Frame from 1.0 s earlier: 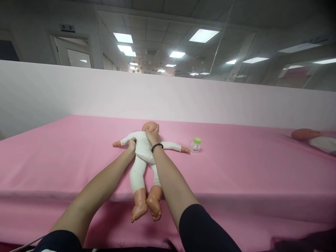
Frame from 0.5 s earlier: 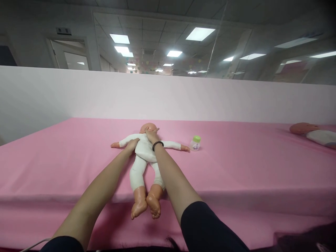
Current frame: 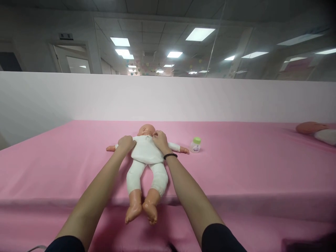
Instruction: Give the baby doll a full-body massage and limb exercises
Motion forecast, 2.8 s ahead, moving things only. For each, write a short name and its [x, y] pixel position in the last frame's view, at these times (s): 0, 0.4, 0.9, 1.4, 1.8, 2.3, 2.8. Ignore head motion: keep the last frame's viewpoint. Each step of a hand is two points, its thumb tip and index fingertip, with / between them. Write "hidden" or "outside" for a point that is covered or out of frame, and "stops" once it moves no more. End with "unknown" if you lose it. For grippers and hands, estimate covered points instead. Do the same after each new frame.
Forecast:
left hand: [135, 138]/[133, 141] [146, 137]/[149, 137] [147, 139]/[149, 139] [147, 144]/[147, 145] [146, 146]/[146, 146] [144, 148]/[146, 148] [146, 152]/[145, 152]
right hand: [154, 135]/[153, 136] [150, 138]/[147, 138] [151, 139]/[148, 141] [151, 144]/[151, 145] [151, 146]/[151, 146] [151, 148]/[152, 147] [150, 154]/[152, 151]

